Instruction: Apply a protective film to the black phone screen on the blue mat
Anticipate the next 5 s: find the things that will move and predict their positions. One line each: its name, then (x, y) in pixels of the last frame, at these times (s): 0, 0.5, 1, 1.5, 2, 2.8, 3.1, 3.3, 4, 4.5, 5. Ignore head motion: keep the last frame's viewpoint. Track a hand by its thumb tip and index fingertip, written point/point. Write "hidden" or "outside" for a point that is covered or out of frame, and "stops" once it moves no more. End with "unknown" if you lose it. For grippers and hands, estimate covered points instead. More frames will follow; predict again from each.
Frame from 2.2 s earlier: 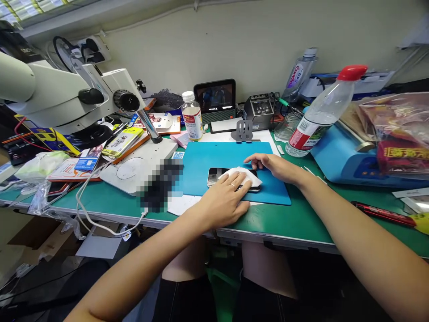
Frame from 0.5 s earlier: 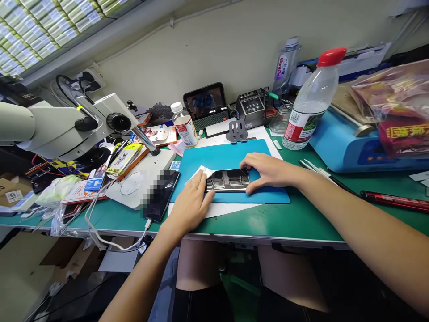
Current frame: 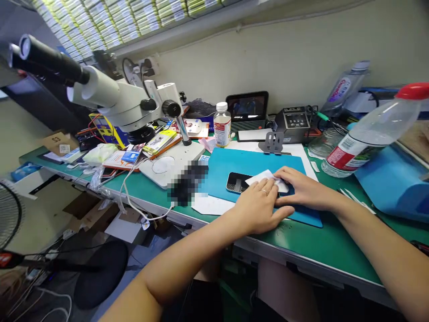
white cleaning wipe: (267, 181) (243, 182) (257, 191) (239, 190) (226, 190) (245, 188) (232, 194) (250, 190) (249, 183) (238, 192) (232, 192)
left hand: (294, 208)/(276, 184) (256, 205)/(267, 201) (240, 194)/(238, 169) (227, 186)/(233, 172) (219, 173)/(226, 169) (225, 180)/(237, 180) (223, 181)/(235, 181) (224, 180)/(234, 176) (228, 182)/(235, 175) (223, 175)/(229, 170) (222, 174)/(232, 174)
right hand: (271, 198)/(271, 184) (258, 216)/(248, 174) (265, 225)/(254, 187) (238, 226)/(236, 186) (216, 218)/(222, 181) (236, 214)/(244, 185) (222, 225)/(230, 189) (244, 217)/(251, 187) (243, 201)/(256, 178) (232, 214)/(243, 187) (221, 218)/(232, 186)

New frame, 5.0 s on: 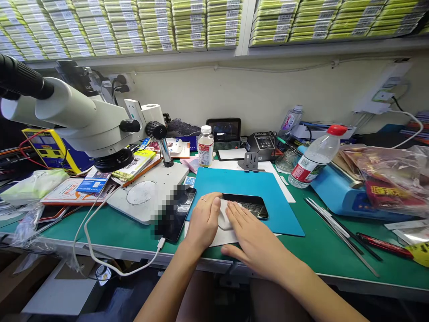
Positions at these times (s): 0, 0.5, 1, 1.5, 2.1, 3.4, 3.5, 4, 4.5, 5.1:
white cleaning wipe: (226, 215) (227, 214) (224, 212) (225, 215) (222, 217) (220, 212) (219, 221) (241, 180) stops
left hand: (216, 198)/(224, 196) (223, 203)/(228, 201) (224, 204)/(228, 201) (220, 203)/(226, 198) (212, 208)/(220, 208) (217, 204)/(214, 186) (218, 203)/(221, 191) (233, 219)/(223, 189) (240, 217)/(233, 188) (246, 221)/(233, 188)
right hand: (220, 247)/(224, 208) (221, 244)/(223, 207) (218, 238)/(223, 204) (223, 238)/(225, 207) (218, 236)/(220, 208) (228, 227)/(219, 209) (225, 228)/(215, 226) (246, 183)/(240, 181) (238, 221)/(229, 192) (241, 220)/(230, 191)

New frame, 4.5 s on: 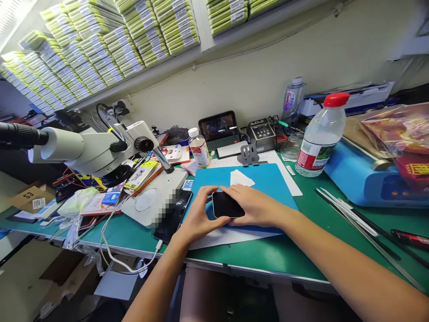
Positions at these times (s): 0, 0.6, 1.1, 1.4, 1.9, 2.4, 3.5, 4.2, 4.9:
black smartphone: (235, 207) (225, 205) (223, 208) (224, 210) (226, 213) (228, 215) (228, 214) (232, 202) (243, 213)
clear black-edged screen protector: hidden hidden hidden hidden hidden hidden (227, 212) (242, 184) (223, 165)
left hand: (228, 217)/(219, 188) (228, 222)/(215, 188) (229, 228)/(216, 189) (229, 232)/(219, 195) (229, 236)/(220, 198) (234, 238)/(223, 200) (230, 233)/(222, 197) (226, 216)/(215, 193) (233, 232)/(225, 204)
right hand: (229, 222)/(219, 192) (225, 220)/(211, 192) (210, 229)/(207, 195) (211, 233)/(208, 198) (215, 235)/(210, 200) (216, 241)/(214, 202) (218, 241)/(219, 199) (241, 188)/(236, 170) (220, 148)/(220, 147)

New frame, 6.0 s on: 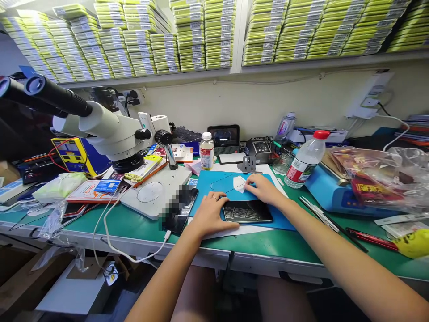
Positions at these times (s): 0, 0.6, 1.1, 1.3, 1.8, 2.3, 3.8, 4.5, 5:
white cleaning wipe: (241, 184) (266, 215) (261, 212) (242, 208) (247, 207) (254, 209) (261, 207) (267, 208) (236, 210)
left hand: (239, 227)/(232, 203) (239, 226)/(232, 203) (239, 226)/(232, 203) (237, 225)/(232, 203) (229, 224)/(229, 191) (222, 222)/(230, 194) (223, 201)/(229, 196) stops
right hand: (244, 186)/(248, 189) (274, 216)/(277, 226) (250, 236)/(248, 208) (230, 240)/(230, 205) (234, 242)/(235, 203) (248, 247)/(244, 209) (248, 238)/(251, 207) (254, 234)/(258, 206) (208, 245)/(216, 207)

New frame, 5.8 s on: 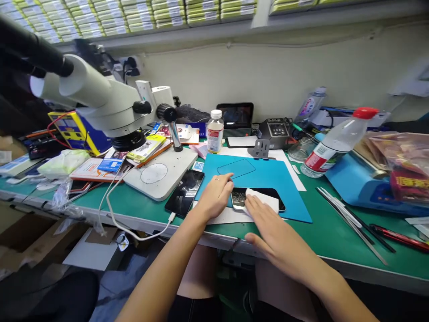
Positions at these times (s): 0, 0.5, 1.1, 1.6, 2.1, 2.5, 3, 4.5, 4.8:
white cleaning wipe: (263, 202) (260, 199) (242, 199) (249, 198) (251, 195) (253, 196) (245, 196) (260, 201) (250, 201)
left hand: (230, 182)/(236, 175) (231, 183)/(235, 176) (229, 179)/(234, 175) (228, 178)/(233, 174) (225, 175)/(230, 172) (226, 176)/(231, 173) (226, 176)/(231, 174) (228, 187)/(233, 177) (219, 186)/(228, 179)
right hand: (243, 239)/(242, 202) (242, 230)/(239, 198) (227, 210)/(236, 182) (224, 216)/(231, 186) (227, 208)/(234, 181) (229, 211)/(235, 182) (219, 219)/(227, 184) (231, 208)/(245, 185) (224, 215)/(236, 185)

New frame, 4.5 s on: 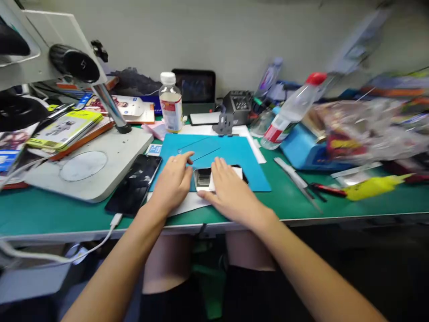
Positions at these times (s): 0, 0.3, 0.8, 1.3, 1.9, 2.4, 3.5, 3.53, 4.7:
white cleaning wipe: (225, 179) (215, 181) (221, 176) (227, 174) (213, 177) (202, 175) (210, 173) stops
left hand: (189, 169)/(195, 157) (179, 169)/(189, 160) (184, 170)/(191, 167) (185, 172)/(191, 171) (184, 166)/(191, 168) (183, 165)/(189, 164) (181, 159)/(187, 161) (181, 159)/(187, 161) (185, 171)/(194, 164)
right hand: (193, 193)/(210, 164) (185, 201)/(200, 165) (194, 198)/(203, 167) (207, 193)/(214, 160) (189, 212)/(197, 166) (179, 214)/(184, 163) (186, 200)/(192, 165) stops

